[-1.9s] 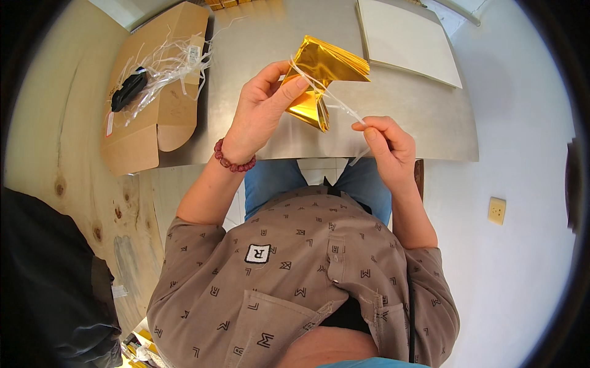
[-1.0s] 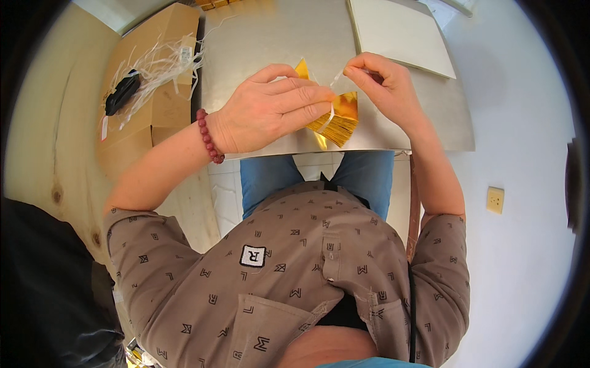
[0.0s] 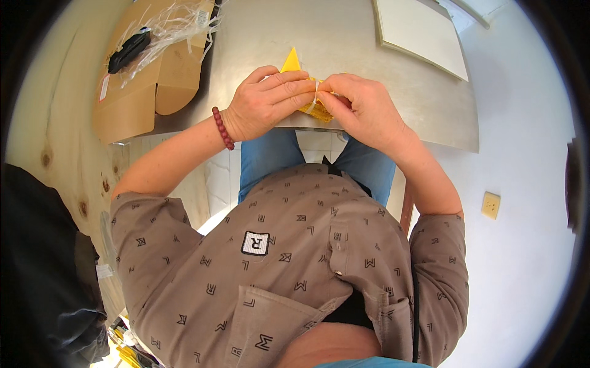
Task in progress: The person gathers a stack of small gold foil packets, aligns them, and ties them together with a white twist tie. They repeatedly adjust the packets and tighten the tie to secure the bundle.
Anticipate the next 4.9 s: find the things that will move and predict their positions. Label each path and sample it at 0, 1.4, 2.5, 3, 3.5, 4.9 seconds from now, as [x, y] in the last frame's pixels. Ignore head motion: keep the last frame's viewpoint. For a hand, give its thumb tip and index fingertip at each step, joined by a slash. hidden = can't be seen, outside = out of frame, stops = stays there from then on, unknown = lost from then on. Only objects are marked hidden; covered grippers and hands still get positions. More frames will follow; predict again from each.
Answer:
white twist tie: [316, 92] [310, 98] [304, 85] [305, 87] [306, 101] [312, 87]
right hand: [324, 95]/[328, 96] [321, 118]/[324, 113] [308, 59]/[320, 63] [307, 30]/[306, 38] [304, 49]/[302, 55] [307, 33]/[306, 40]

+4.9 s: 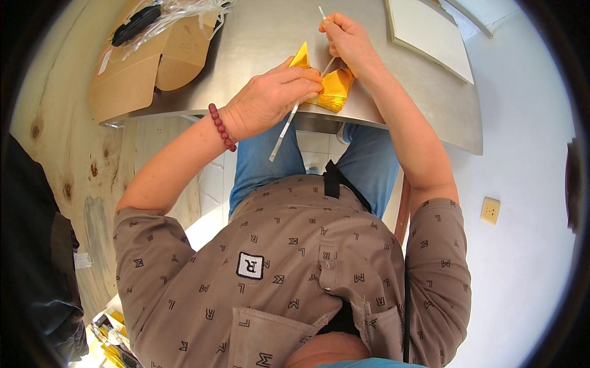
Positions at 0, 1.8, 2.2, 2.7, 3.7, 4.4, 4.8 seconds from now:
stack of gold foil packets: [324, 88] [318, 90] [316, 86] [315, 85] [312, 79] [312, 77] [332, 81]
white twist tie: [324, 75] [318, 86] [318, 85] [317, 84] [314, 78] [316, 78] [334, 86]
left hand: [303, 96]/[318, 88] [306, 81]/[309, 77] [302, 72]/[294, 68] [293, 65]/[288, 69] [287, 54]/[278, 64] [280, 59]/[274, 70] [288, 61]/[282, 72]
right hand: [321, 23]/[319, 31] [334, 90]/[338, 91] [334, 91]/[340, 92] [335, 91]/[339, 88] [327, 84]/[346, 80] [329, 84]/[347, 73] [343, 96]/[342, 81]

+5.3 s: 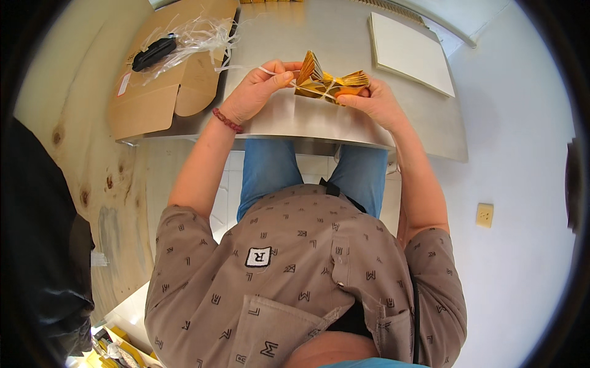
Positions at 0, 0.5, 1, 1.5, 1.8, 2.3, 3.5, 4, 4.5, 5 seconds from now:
stack of gold foil packets: [327, 85] [314, 93] [312, 106] stops
white twist tie: [328, 89] [316, 90] [315, 103] stops
left hand: [289, 75]/[283, 85] [281, 89]/[272, 93] [279, 112]/[284, 110] [287, 110]/[281, 108] [280, 115]/[276, 114] [278, 118]/[270, 120] [285, 123]/[281, 118] [289, 111]/[283, 102] [300, 105]/[302, 99] [296, 105]/[298, 101]
right hand: [338, 100]/[340, 90] [340, 103]/[328, 89] [352, 117]/[329, 105] [346, 113]/[326, 103] [346, 112]/[327, 103] [347, 110]/[329, 104] [322, 98]/[323, 84] [319, 99]/[317, 88] [322, 99]/[319, 87] [324, 102]/[318, 86]

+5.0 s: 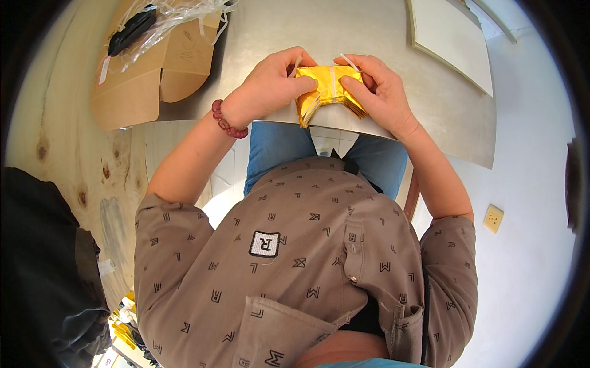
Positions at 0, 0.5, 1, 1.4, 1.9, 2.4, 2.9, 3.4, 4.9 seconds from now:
stack of gold foil packets: [329, 87] [329, 90] [330, 73] [348, 45] [351, 35] [345, 34] [343, 36] [346, 42] [340, 38]
white twist tie: [333, 84] [334, 90] [333, 70] [357, 40] [363, 30] [354, 28] [356, 32] [357, 36] [352, 35]
left hand: [311, 83]/[313, 75] [324, 88]/[307, 75] [328, 73]/[330, 59] [341, 33]/outside [328, 40]/[336, 3] [323, 27]/[326, 8] [309, 23]/[317, 1] [319, 30]/[318, 20] [320, 30]/[317, 18]
right hand: [346, 80]/[339, 59] [339, 90]/[339, 68] [342, 73]/[342, 51] [367, 37]/[357, 26] [372, 29]/[363, 19] [366, 29]/[358, 22] [365, 29]/[356, 22] [367, 32]/[357, 24] [359, 28]/[352, 26]

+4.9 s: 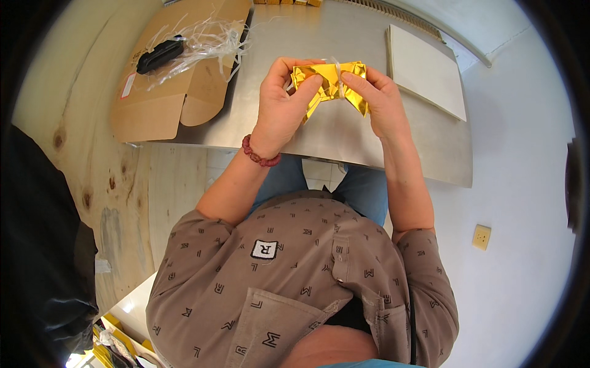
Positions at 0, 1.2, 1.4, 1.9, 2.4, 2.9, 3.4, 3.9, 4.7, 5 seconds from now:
stack of gold foil packets: [330, 83] [331, 104] [333, 102] [321, 83] [302, 78] [253, 92] [298, 168] [335, 133] [353, 70] [349, 72]
white twist tie: [339, 80] [336, 94] [338, 92] [331, 72] [309, 57] [271, 68] [354, 122] [306, 122] [337, 74] [358, 56]
left hand: [315, 76]/[313, 66] [317, 67]/[332, 87] [329, 91]/[335, 96] [304, 69]/[321, 70] [266, 56]/[302, 63] [247, 58]/[276, 69] [243, 139]/[297, 124] [309, 124]/[334, 92] [327, 78]/[357, 55] [320, 83]/[357, 53]
right hand: [345, 74]/[339, 72] [338, 90]/[335, 90] [336, 87]/[337, 90] [359, 63]/[342, 66] [330, 95]/[321, 91] [354, 104]/[342, 107] [379, 108]/[371, 107] [391, 94]/[387, 88] [363, 101]/[374, 49] [400, 103]/[410, 75]

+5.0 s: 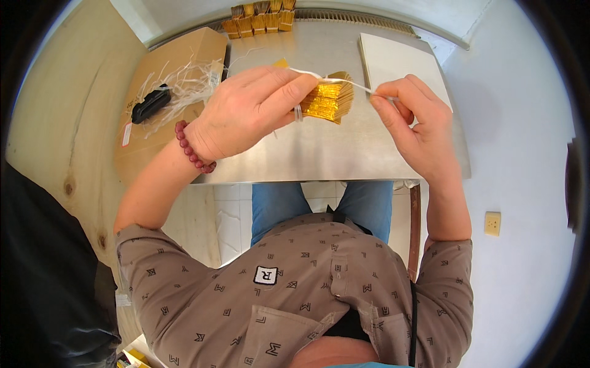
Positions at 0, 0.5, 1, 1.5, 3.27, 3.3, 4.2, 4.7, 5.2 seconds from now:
stack of gold foil packets: [315, 98] [334, 119] [332, 112] [323, 109] [310, 121] [309, 121] [325, 111] [317, 122] [320, 122]
white twist tie: [321, 80] [338, 99] [340, 93] [313, 105] [321, 117] [320, 118] [344, 105] [337, 115] [335, 115]
left hand: [292, 113]/[317, 79] [309, 125]/[338, 102] [307, 125]/[334, 95] [303, 123]/[326, 88] [276, 127]/[306, 89] [273, 122]/[302, 88] [283, 140]/[285, 94] [271, 117]/[263, 130] [295, 111]/[276, 119]
right hand: [371, 115]/[376, 85] [384, 80]/[386, 88] [371, 105]/[368, 69] [339, 132]/[343, 78] [345, 127]/[341, 106] [343, 129]/[340, 106] [341, 123]/[340, 110] [336, 129]/[335, 121] [332, 122]/[334, 120]

